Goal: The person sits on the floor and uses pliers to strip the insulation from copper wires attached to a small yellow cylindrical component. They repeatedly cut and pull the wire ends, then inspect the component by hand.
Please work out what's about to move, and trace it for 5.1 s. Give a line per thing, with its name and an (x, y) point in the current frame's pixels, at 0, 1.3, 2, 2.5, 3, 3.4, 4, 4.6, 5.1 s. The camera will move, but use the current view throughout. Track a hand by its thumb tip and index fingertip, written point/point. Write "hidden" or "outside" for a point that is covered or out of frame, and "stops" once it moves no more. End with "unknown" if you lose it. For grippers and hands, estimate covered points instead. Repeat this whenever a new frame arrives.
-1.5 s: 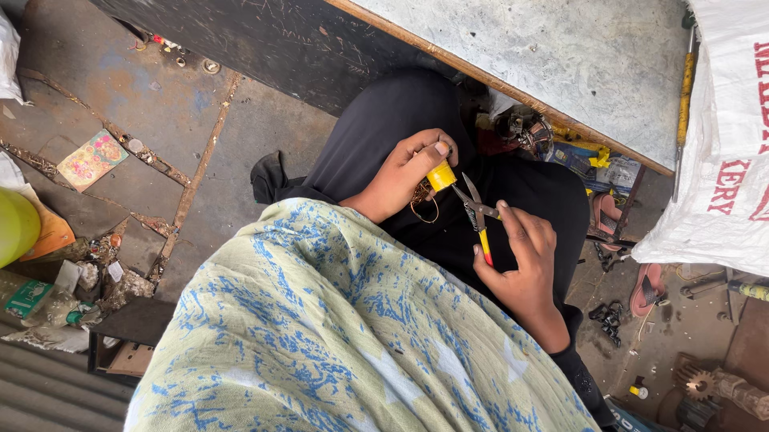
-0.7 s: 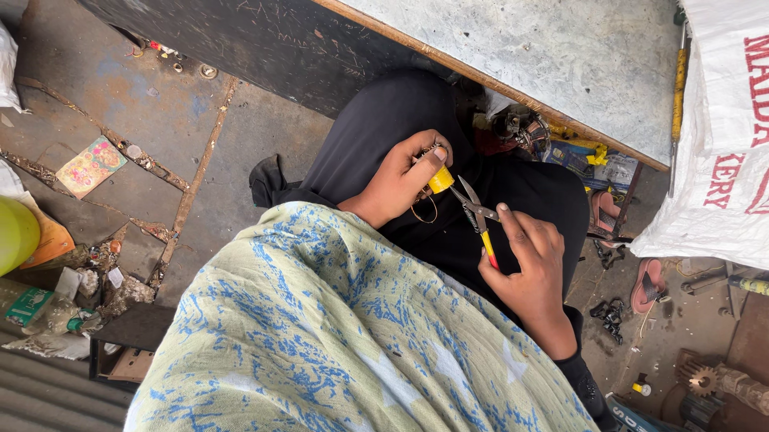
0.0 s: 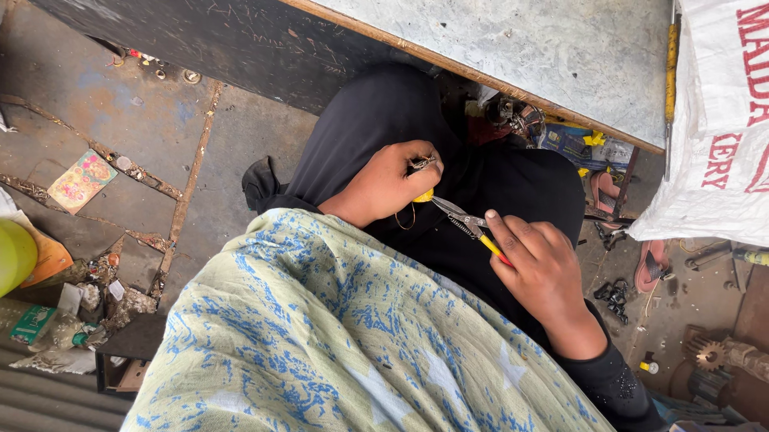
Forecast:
yellow cylindrical component with copper wire: (424, 191) (426, 197) (419, 198) (419, 196) (415, 188) (415, 175) (420, 176) (426, 178) (428, 180)
pliers with red and yellow handles: (472, 224) (456, 224) (452, 225) (455, 225) (456, 221) (455, 214) (458, 211) (466, 213) (465, 216)
left hand: (437, 170)/(437, 171) (449, 169)/(437, 194) (446, 178)/(425, 205) (444, 172)/(424, 202) (434, 160)/(432, 192) (423, 141)/(435, 173) (425, 149)/(430, 162) (429, 152)/(433, 163) (431, 157)/(435, 163)
right hand: (497, 248)/(489, 212) (465, 250)/(469, 209) (473, 242)/(464, 209) (464, 245)/(466, 207) (471, 237)/(470, 205) (460, 240)/(464, 199) (463, 243)/(471, 200) (467, 250)/(474, 204) (467, 259)/(469, 210)

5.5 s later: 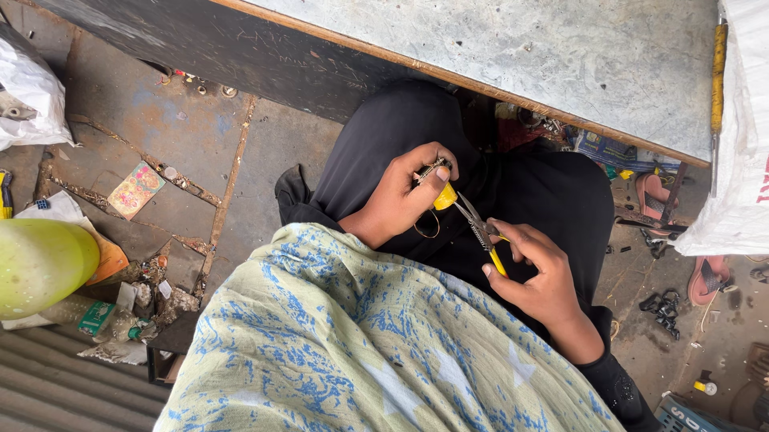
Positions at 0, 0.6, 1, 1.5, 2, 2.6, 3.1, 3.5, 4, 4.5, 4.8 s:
yellow cylindrical component with copper wire: (443, 194) (440, 177) (438, 181) (440, 192) (441, 198) (439, 201) (441, 210) (445, 203) (441, 206) (437, 215) (440, 203)
pliers with red and yellow handles: (483, 230) (536, 148) (579, 42) stops
left hand: (445, 171)/(450, 177) (438, 155)/(445, 158) (439, 158)/(446, 163) (451, 170)/(447, 171) (452, 182)/(452, 178) (447, 182)/(449, 183) (446, 199)/(453, 192) (449, 217)/(447, 212) (449, 222)/(447, 207) (447, 207)/(449, 201) (447, 214)/(449, 205)
right hand: (486, 269)/(491, 221) (532, 194)/(559, 144) (551, 109)/(576, 78) (461, 200)/(462, 194) (456, 201)/(460, 204) (475, 206)/(474, 199) (458, 217)/(453, 204) (452, 227)/(445, 219) (447, 224)/(449, 229) (453, 225)/(444, 217) (446, 229)/(444, 228)

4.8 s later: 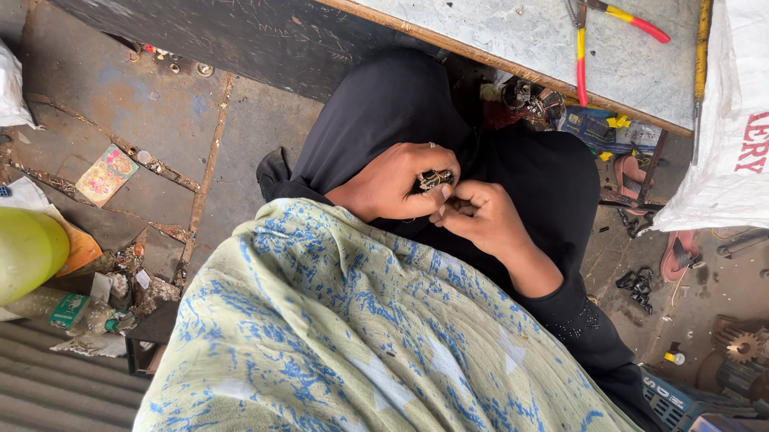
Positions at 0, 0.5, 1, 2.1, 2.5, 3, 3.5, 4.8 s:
yellow cylindrical component with copper wire: (435, 182) (423, 185) (434, 195) (435, 178) (437, 184) (424, 188) (413, 167) (411, 188)
pliers with red and yellow handles: (586, 8) (586, 8) (586, 8) (586, 8) (586, 8) (586, 8) (584, 31) (449, 218)
left hand: (444, 192)/(445, 184) (432, 162)/(441, 174) (449, 158)/(464, 173) (453, 184)/(450, 158) (451, 191)/(449, 166) (415, 173)/(434, 151) (406, 135)/(425, 130) (401, 168)/(418, 159)
right hand: (441, 211)/(439, 209) (443, 212)/(444, 200) (443, 217)/(454, 209) (457, 197)/(461, 190) (442, 208)/(443, 194) (536, 100)/(619, 20) (555, 117)/(623, 51) (442, 276)/(439, 203)

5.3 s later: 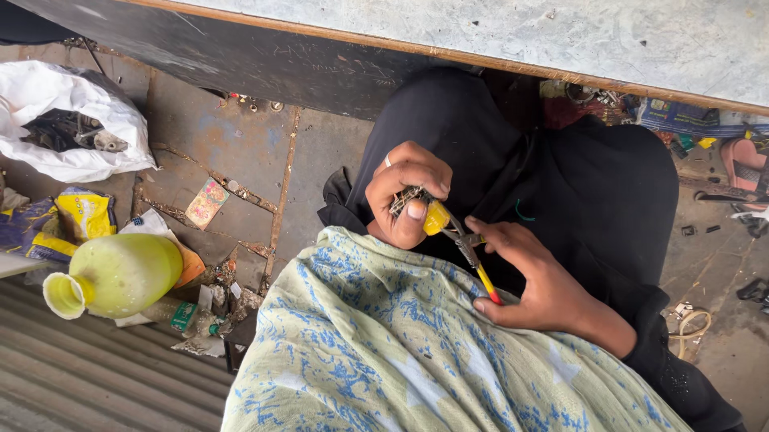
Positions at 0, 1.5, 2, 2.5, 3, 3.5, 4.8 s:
yellow cylindrical component with copper wire: (433, 215) (426, 209) (409, 173) (437, 176) (467, 169) (457, 141) (477, 185)
pliers with red and yellow handles: (466, 245) (469, 241) (599, 59) (608, 17) stops
left hand: (419, 206)/(441, 189) (403, 192)/(433, 179) (400, 139)/(433, 136) (441, 140)/(464, 158) (449, 134)/(496, 160) (438, 132)/(461, 133) (463, 165)/(490, 153)
right hand: (479, 304)/(469, 219) (478, 292)/(469, 232) (593, 131)/(636, 57) (472, 175)/(464, 149) (489, 173)/(492, 165) (504, 186)/(506, 183) (507, 192)/(534, 154)

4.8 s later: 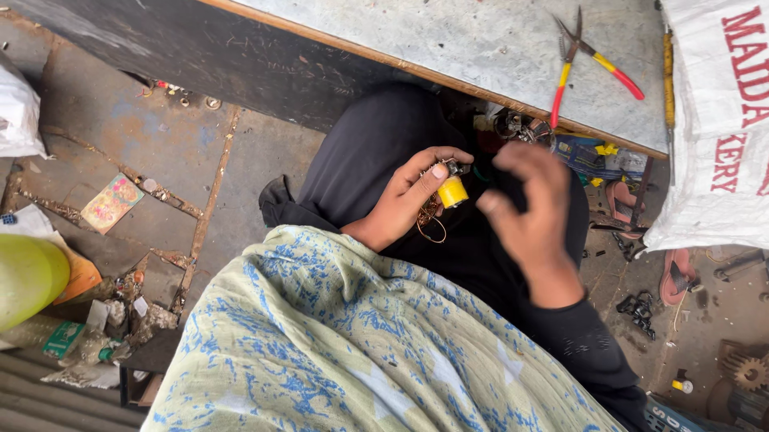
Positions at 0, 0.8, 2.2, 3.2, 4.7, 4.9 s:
yellow cylindrical component with copper wire: (451, 190) (427, 171) (433, 189) stops
pliers with red and yellow handles: (578, 49) (556, 98) (462, 215) (476, 215) (471, 218) (480, 218)
left hand: (440, 169)/(462, 161) (407, 139)/(440, 152) (426, 157)/(437, 163) (437, 156)/(440, 166) (411, 142)/(437, 168) (420, 147)/(442, 170)
right hand: (477, 198)/(504, 165) (548, 153)/(585, 99) (465, 257)/(479, 212) (469, 258)/(487, 210) (465, 258)/(470, 215) (473, 254)/(485, 215)

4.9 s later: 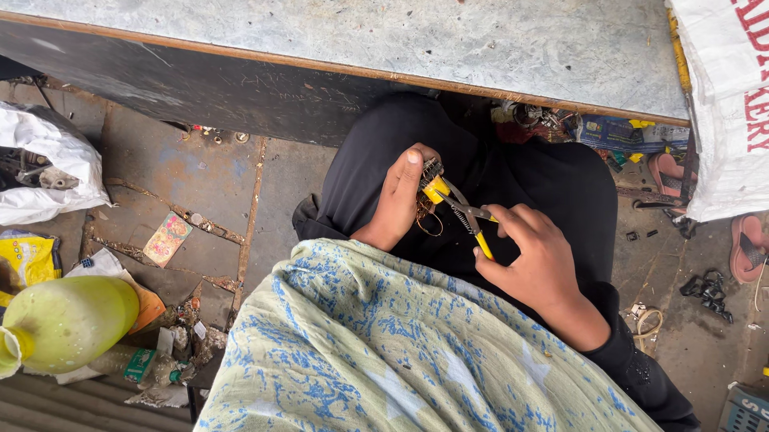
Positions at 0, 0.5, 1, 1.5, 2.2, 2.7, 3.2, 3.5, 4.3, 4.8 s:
yellow cylindrical component with copper wire: (435, 188) (437, 201) (438, 207) (437, 200) (430, 221) (430, 216) (429, 226) (429, 228) (428, 226) (433, 222)
pliers with red and yellow handles: (470, 215) (472, 223) (478, 225) (474, 222) (480, 226) (482, 222) (481, 230) (479, 231) (481, 233) (482, 226)
left hand: (412, 152)/(439, 170) (436, 165)/(448, 173) (445, 171)/(460, 179) (436, 162)/(461, 172) (462, 187)/(435, 216) (456, 177)/(453, 207) (464, 200)/(425, 223) (466, 202)/(447, 219) (461, 197)/(444, 217) (456, 188)/(464, 208)
right hand: (480, 250)/(487, 210) (481, 262)/(484, 216) (491, 263)/(489, 217) (486, 251)/(489, 216) (507, 256)/(498, 214) (510, 247)/(499, 208) (514, 255)/(496, 215) (514, 258)/(497, 219) (513, 261)/(500, 222) (510, 255)/(495, 215)

